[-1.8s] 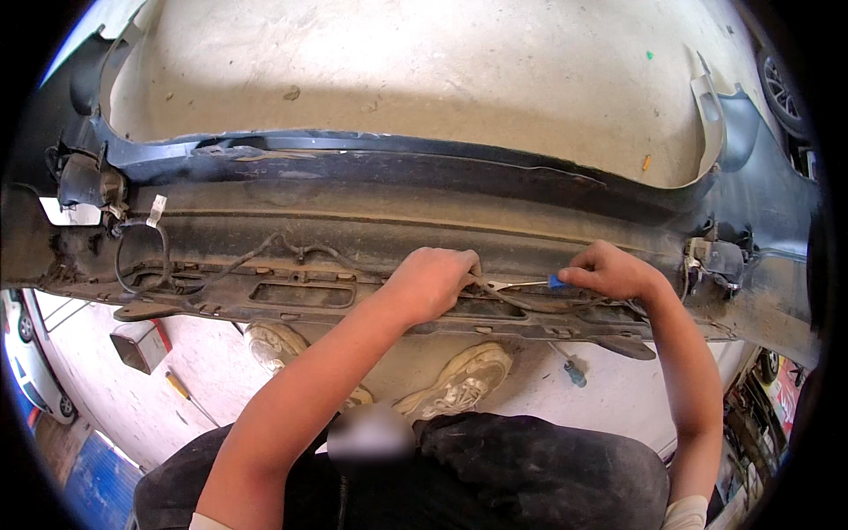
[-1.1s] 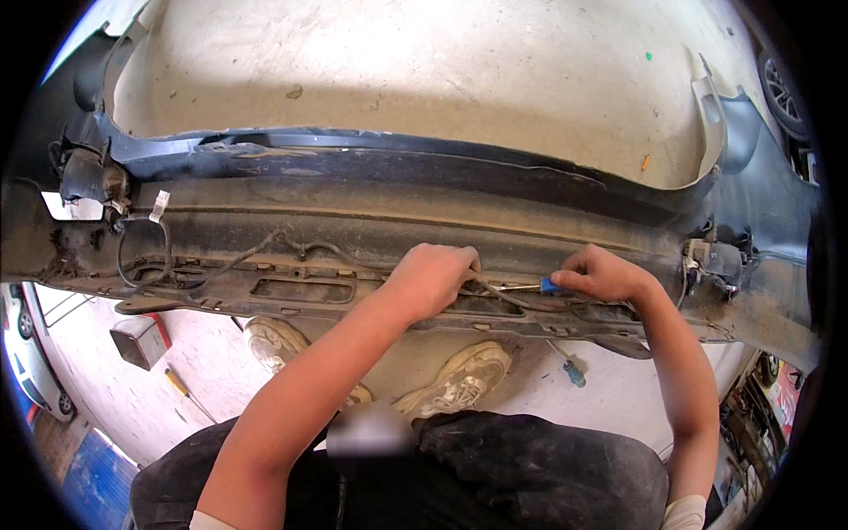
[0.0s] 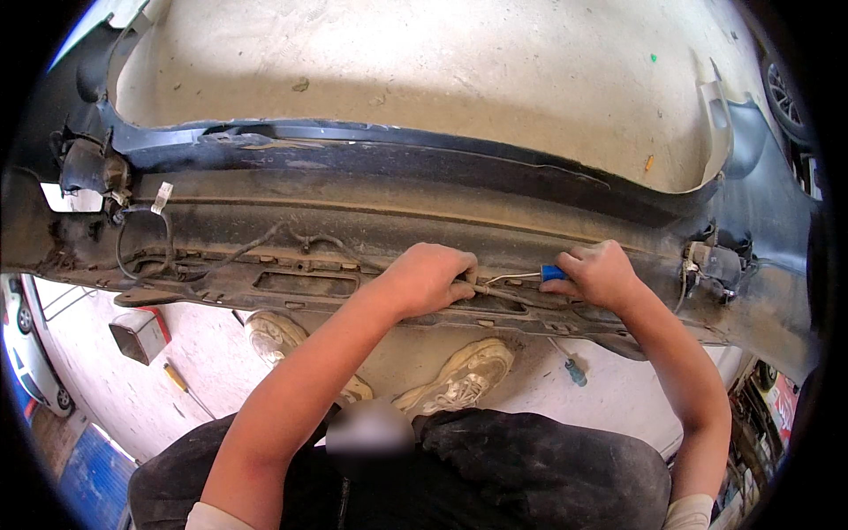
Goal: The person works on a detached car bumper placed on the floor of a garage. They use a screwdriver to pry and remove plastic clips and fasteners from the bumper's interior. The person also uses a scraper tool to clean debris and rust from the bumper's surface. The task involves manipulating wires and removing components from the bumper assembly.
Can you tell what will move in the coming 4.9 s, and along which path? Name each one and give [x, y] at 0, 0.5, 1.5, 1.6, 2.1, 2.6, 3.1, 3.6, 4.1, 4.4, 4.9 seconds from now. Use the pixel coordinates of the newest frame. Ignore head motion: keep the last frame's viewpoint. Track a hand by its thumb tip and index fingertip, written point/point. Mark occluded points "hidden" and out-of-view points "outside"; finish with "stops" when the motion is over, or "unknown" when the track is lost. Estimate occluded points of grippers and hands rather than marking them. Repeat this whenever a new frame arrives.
blue-handled clip pry tool: [543, 273] [542, 274] [659, 245] [642, 253] [556, 299] [566, 300] [569, 298] [590, 283] [547, 228] [500, 242] [476, 197]
black wiring harness: [375, 266] [375, 262] [531, 232] [531, 232] [481, 223] [486, 224] [498, 227] [505, 225] [506, 186] [494, 202] [455, 176]
left hand: [469, 287]/[461, 277] [468, 245]/[452, 240] [623, 301]/[627, 243] [609, 297]/[611, 248] [544, 315]/[524, 293] [556, 315]/[533, 301] [558, 310]/[539, 293] [583, 287]/[550, 291] [533, 242]/[525, 219] [490, 253]/[475, 229] [445, 219]/[459, 180]
right hand: [546, 289]/[573, 269] [540, 267]/[562, 290] [655, 259]/[639, 245] [644, 271]/[633, 255] [610, 300]/[611, 291] [614, 297]/[611, 291] [634, 316]/[634, 302] [634, 348]/[639, 320] [642, 334]/[652, 310] [658, 296]/[669, 285] [666, 281]/[662, 289]

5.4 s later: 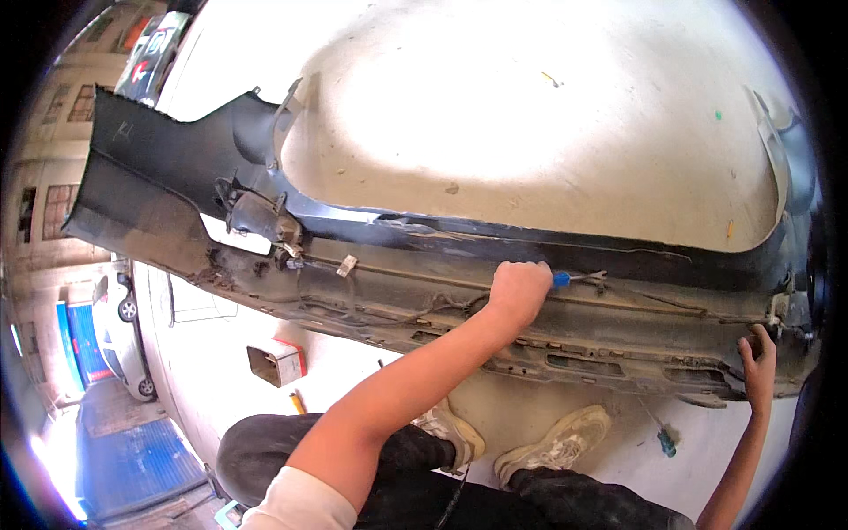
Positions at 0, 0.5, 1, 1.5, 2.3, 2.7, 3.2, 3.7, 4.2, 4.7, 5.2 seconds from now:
blue-handled clip pry tool: [564, 278] [542, 104] [384, 234] [366, 245] [321, 239] [320, 268] [411, 294] [458, 280] [425, 256] stops
green-handled screwdriver: [662, 435] [662, 435] [662, 435] [662, 435] [662, 435] [664, 436] [666, 453] [736, 449] hidden hidden hidden
black wiring harness: [530, 281] [509, 91] [485, 190] [487, 188] [562, 156] stops
left hand: [535, 281]/[534, 279] [484, 109]/[481, 103] [368, 251]/[364, 239] [361, 268]/[358, 262] [311, 260]/[314, 231] [314, 293]/[310, 270] [386, 310]/[389, 291] [434, 278]/[436, 276] [398, 259]/[399, 238] [615, 246]/[611, 217] [752, 315]/[751, 285]
right hand: [746, 341]/[755, 326] [760, 310]/[768, 291] [744, 318]/[749, 301] [739, 326]/[743, 307] [752, 380]/[754, 371] [668, 445]/[687, 432] [672, 462]/[691, 450] unknown

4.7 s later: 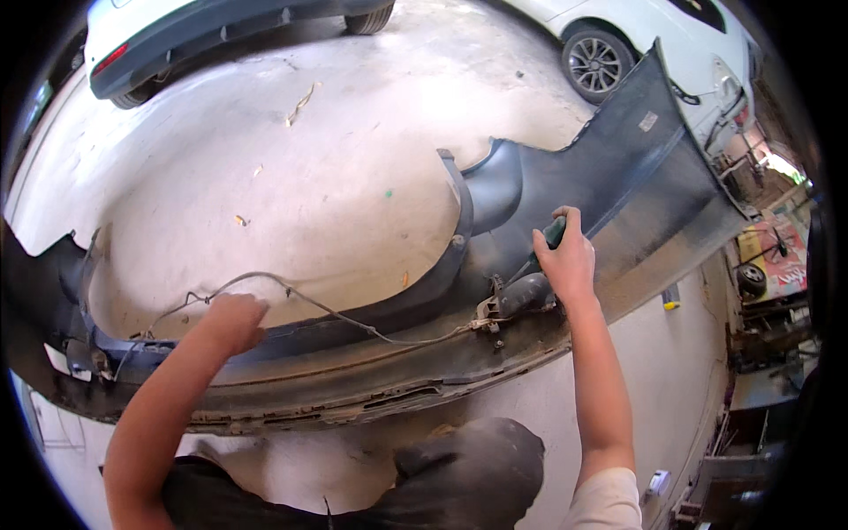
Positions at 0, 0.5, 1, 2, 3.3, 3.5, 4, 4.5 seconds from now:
green-handled screwdriver: [541, 246] [533, 232] [551, 234] [537, 291] [525, 287] [520, 288] [523, 290] [516, 281]
left hand: [261, 334]/[256, 316] [447, 333]/[440, 312] [490, 336]/[486, 325] [473, 339]/[472, 326] [478, 342]/[472, 317] [489, 342]/[487, 317] [495, 347]/[494, 348] [494, 346]/[496, 345]
right hand: [540, 232]/[561, 214] [527, 225]/[545, 206] [578, 250]/[595, 227] [562, 305]/[578, 295] [553, 301]/[571, 296] [544, 302]/[564, 301] [551, 313]/[558, 301] [547, 308]/[555, 297]

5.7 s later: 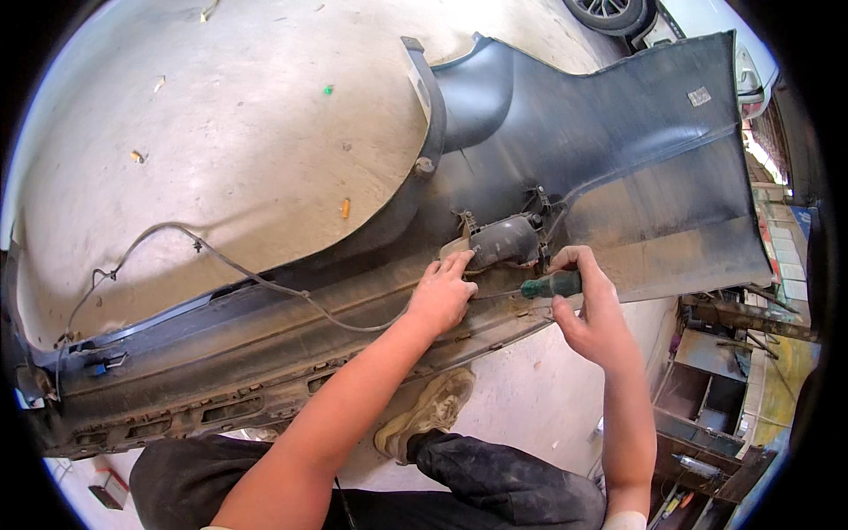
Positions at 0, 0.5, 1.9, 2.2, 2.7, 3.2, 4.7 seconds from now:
green-handled screwdriver: [530, 289] [534, 292] [569, 266] [543, 221] [542, 218] [544, 222] [540, 194]
left hand: [462, 301]/[467, 297] [462, 299]/[467, 296] [469, 299]/[467, 292] [479, 284]/[472, 272] [451, 256]/[445, 259] [459, 270]/[447, 276] [455, 274]/[441, 277]
right hand: [553, 289]/[559, 274] [562, 296]/[564, 274] [591, 253]/[609, 243] [563, 221]/[580, 212] [565, 217]/[580, 211] [564, 222]/[580, 213] [560, 179]/[574, 171]

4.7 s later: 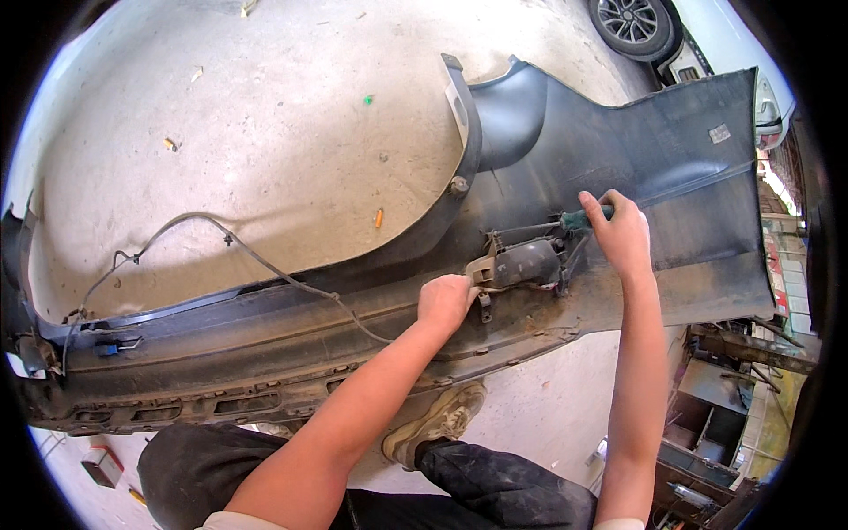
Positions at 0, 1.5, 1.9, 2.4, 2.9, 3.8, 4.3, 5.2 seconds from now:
green-handled screwdriver: [567, 221] [564, 215] [567, 215] [571, 218] [569, 221] [643, 289] [637, 292] [633, 292]
left hand: [478, 290]/[464, 292] [478, 291]/[462, 293] [478, 284]/[465, 291] [484, 237]/[479, 231] [494, 238]/[490, 230] [495, 232]/[483, 226] stops
right hand: [587, 209]/[600, 202] [588, 199]/[595, 190] [591, 207]/[596, 197] [595, 203]/[604, 201] [584, 225]/[596, 209] [660, 289]/[668, 282] [655, 292]/[662, 285] [648, 278]/[662, 292]

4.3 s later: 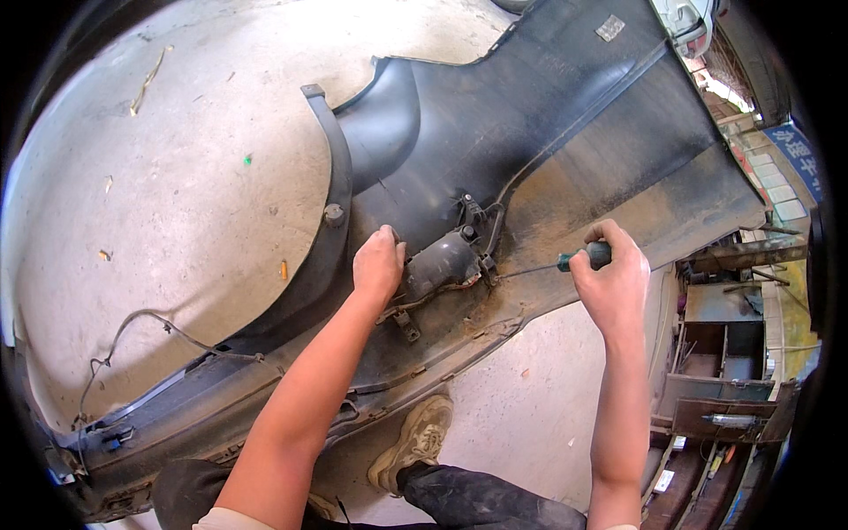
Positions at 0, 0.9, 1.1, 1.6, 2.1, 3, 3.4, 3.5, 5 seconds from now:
left hand: [402, 244]/[390, 242] [403, 247]/[389, 242] [400, 246]/[387, 244] [406, 229]/[413, 241] [422, 284]/[420, 278] [411, 330]/[411, 296] [409, 329]/[412, 294] [411, 330]/[412, 295] [488, 286]/[487, 277]
right hand: [586, 255]/[595, 244] [574, 242]/[601, 250] [572, 245]/[595, 249] [579, 243]/[592, 237] [583, 245]/[592, 236] [586, 234]/[596, 233] [588, 235]/[599, 232] [582, 237]/[593, 229] [570, 255]/[592, 230]

